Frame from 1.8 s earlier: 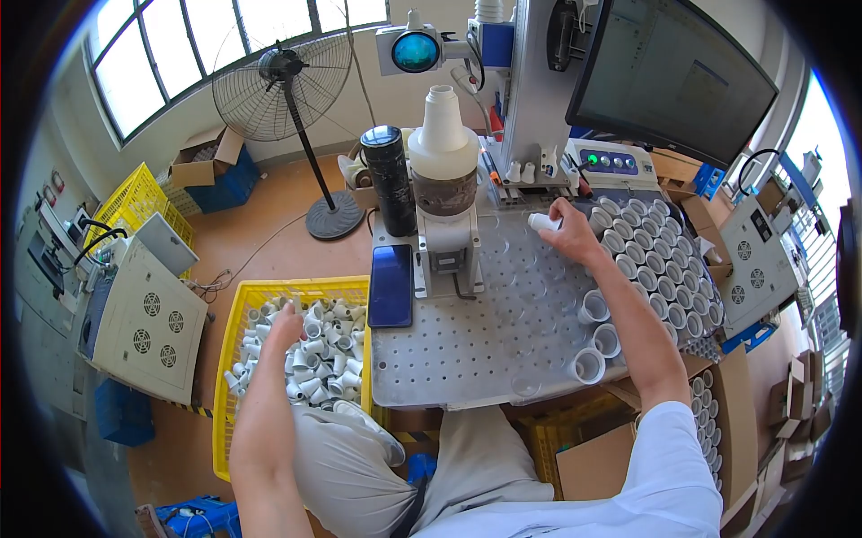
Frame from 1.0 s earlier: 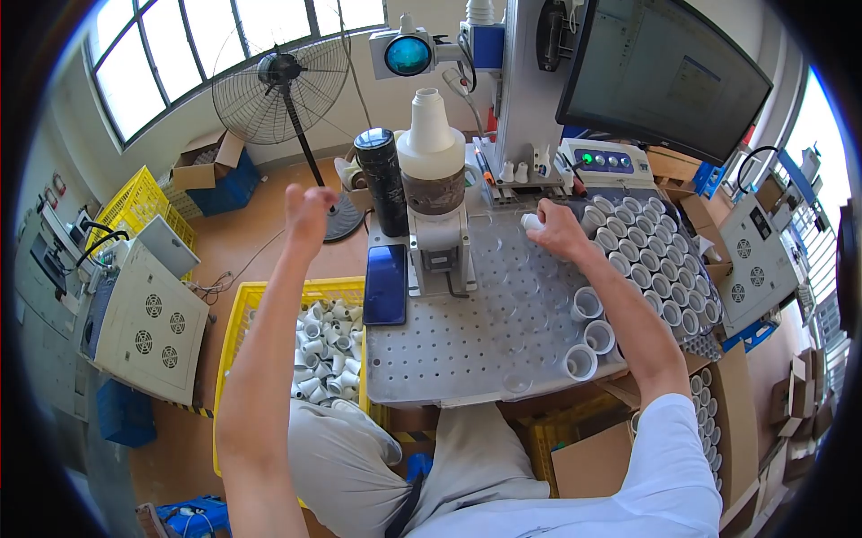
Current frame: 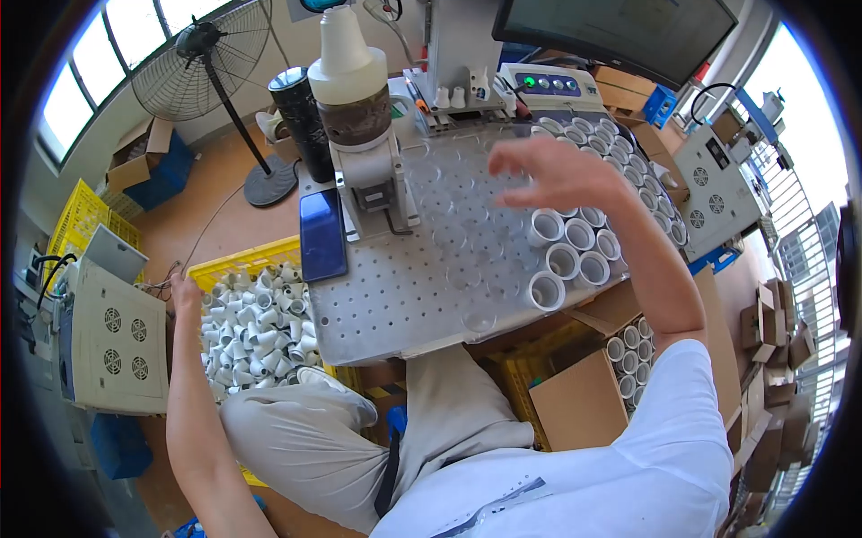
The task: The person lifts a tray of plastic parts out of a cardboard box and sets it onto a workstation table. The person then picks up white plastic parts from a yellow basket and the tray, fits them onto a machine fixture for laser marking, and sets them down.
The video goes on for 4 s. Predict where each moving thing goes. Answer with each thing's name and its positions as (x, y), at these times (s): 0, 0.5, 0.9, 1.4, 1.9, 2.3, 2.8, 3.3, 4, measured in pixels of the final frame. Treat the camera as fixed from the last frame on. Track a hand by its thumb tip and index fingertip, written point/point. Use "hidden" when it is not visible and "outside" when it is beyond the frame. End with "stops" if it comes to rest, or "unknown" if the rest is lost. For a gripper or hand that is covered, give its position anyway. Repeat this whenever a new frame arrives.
white plastic conical part: (342, 38) (342, 38) (342, 38) (342, 38) (342, 38) (342, 38) (348, 39) (177, 268) hidden
white plastic conical part: (545, 291) (544, 284) (516, 126) (523, 123) (524, 123) (524, 125) outside (341, 40) (341, 40)
left hand: (188, 278)/(188, 279) (238, 278)/(237, 273) (256, 290)/(253, 288) (249, 263)/(249, 262) (254, 246)/(250, 238) (238, 220)/(238, 221) (306, 3)/(311, 1) (161, 241)/(166, 247) (248, 228)/(246, 230)
right hand: (504, 199)/(497, 170) (555, 311)/(541, 286) (521, 133)/(523, 122) (531, 122)/(534, 117) (532, 122)/(536, 118) (531, 127)/(535, 119) outside (422, 47)/(426, 42) (544, 145)/(539, 123)

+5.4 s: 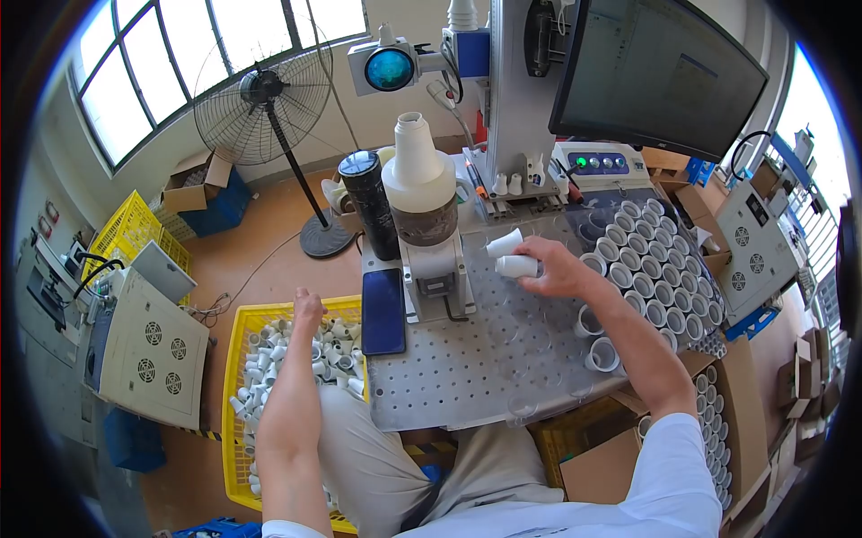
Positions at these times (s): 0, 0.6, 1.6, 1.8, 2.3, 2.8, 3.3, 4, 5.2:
white plastic conical part: (516, 266) (537, 198) (412, 144) (412, 144) (412, 144) (412, 144) (412, 144) (415, 143) hidden
white plastic conical part: (505, 243) (505, 243) (509, 254) (515, 253) (525, 238) (525, 248) (525, 249) (513, 175) (415, 144)
left hand: (311, 297)/(310, 294) (318, 151)/(342, 156) (271, 292)/(268, 294) (301, 281)/(296, 282) (321, 309)/(322, 306) (321, 311)/(323, 306) (322, 306)/(321, 303) (374, 118)/(393, 122) (324, 273)/(320, 275)
right hand: (524, 278)/(520, 255) (539, 222)/(534, 200) (514, 262)/(511, 240) (523, 263)/(515, 243) (518, 253)/(520, 232) (519, 254)/(521, 237) (518, 256)/(523, 241) (506, 169)/(509, 164) (591, 284)/(582, 256)

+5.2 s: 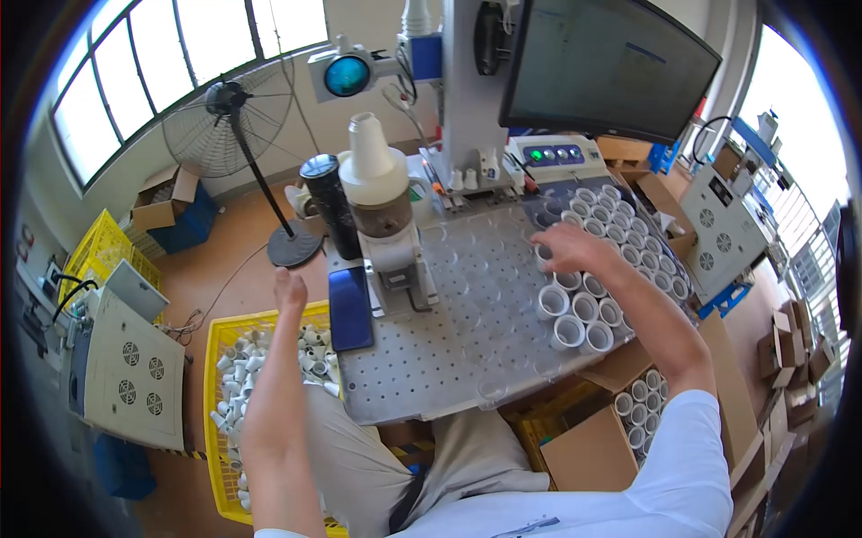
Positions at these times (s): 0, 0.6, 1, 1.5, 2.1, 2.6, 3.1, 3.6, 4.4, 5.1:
white plastic conical part: (368, 143) (368, 143) (368, 143) (368, 143) (368, 143) (370, 143) (230, 329) hidden hidden hidden
white plastic conical part: (544, 254) (479, 225) (481, 232) (479, 236) (479, 236) (442, 122) (373, 143) stops
white plastic conical part: (552, 301) (552, 301) (552, 301) (552, 301) (552, 301) (552, 301) (552, 301) (544, 308) (472, 239) (473, 240)
left hand: (292, 276)/(288, 278) (284, 300)/(284, 299) (298, 305)/(299, 308) (298, 304)/(302, 312) (287, 278)/(291, 280) (345, 113)/(353, 107) (209, 298)/(211, 301) (289, 276)/(286, 277) (309, 314)/(308, 315) (302, 307)/(307, 309)
right hand: (548, 266)/(538, 241) (485, 235)/(493, 215) (481, 241)/(497, 229) (480, 244)/(496, 232) (479, 247)/(496, 233) (436, 125)/(465, 134) (442, 225)/(445, 199) (552, 319)/(537, 300) (477, 251)/(488, 235) (477, 251)/(489, 237)

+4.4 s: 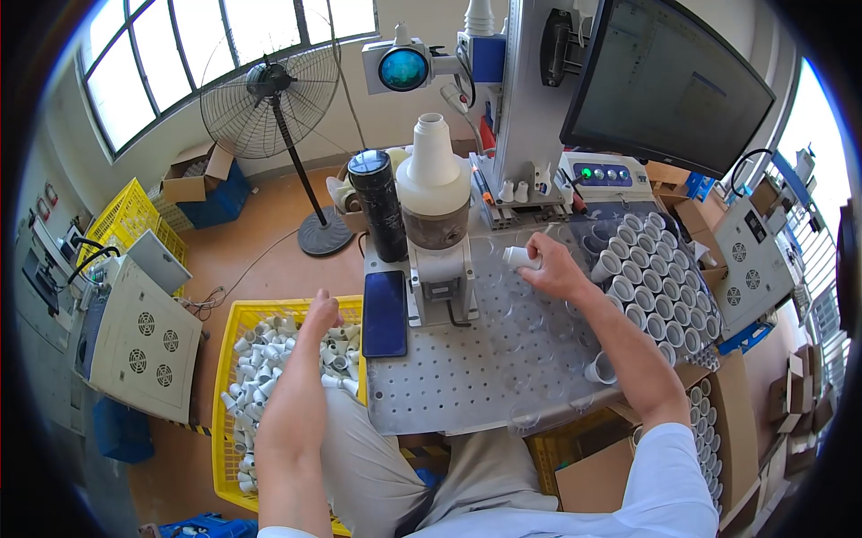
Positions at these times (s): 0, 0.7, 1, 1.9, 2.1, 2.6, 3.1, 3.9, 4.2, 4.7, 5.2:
white plastic conical part: (432, 147) (432, 147) (432, 147) (328, 197) (254, 289) hidden hidden hidden hidden hidden hidden
white plastic conical part: (521, 257) (523, 258) (523, 259) (428, 144) stops
white plastic conical part: (601, 369) (601, 369) (601, 369) (601, 369) (601, 369) (600, 365) (546, 258) (539, 258) (539, 258) (537, 259) (483, 123)
left hand: (337, 311)/(336, 311) (332, 304)/(337, 307) (329, 302)/(330, 301) (309, 166)/(329, 185) (241, 266)/(254, 275) (291, 279)/(290, 279) (327, 302)/(326, 301) (334, 304)/(335, 314) (336, 306)/(337, 316) (319, 277)/(326, 280) (415, 104)/(442, 115)
right hand: (525, 271)/(538, 255) (526, 271)/(540, 258) (526, 272)/(540, 258) (425, 168)/(451, 169) (473, 193)/(486, 187) (615, 378)/(594, 360) (557, 277)/(559, 252) (542, 272)/(561, 258) (543, 271)/(561, 259) (542, 272)/(560, 259) (496, 132)/(523, 142)

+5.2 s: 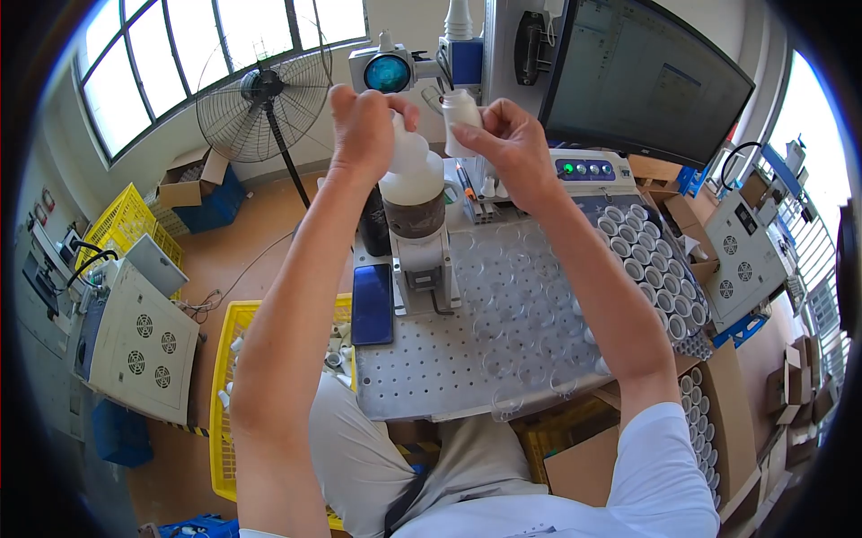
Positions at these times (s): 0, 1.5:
white plastic conical part: (462, 122) (404, 143)
left hand: (390, 107)/(414, 116) (322, 290)/(315, 285)
right hand: (460, 127)/(486, 136) (598, 249)/(588, 240)

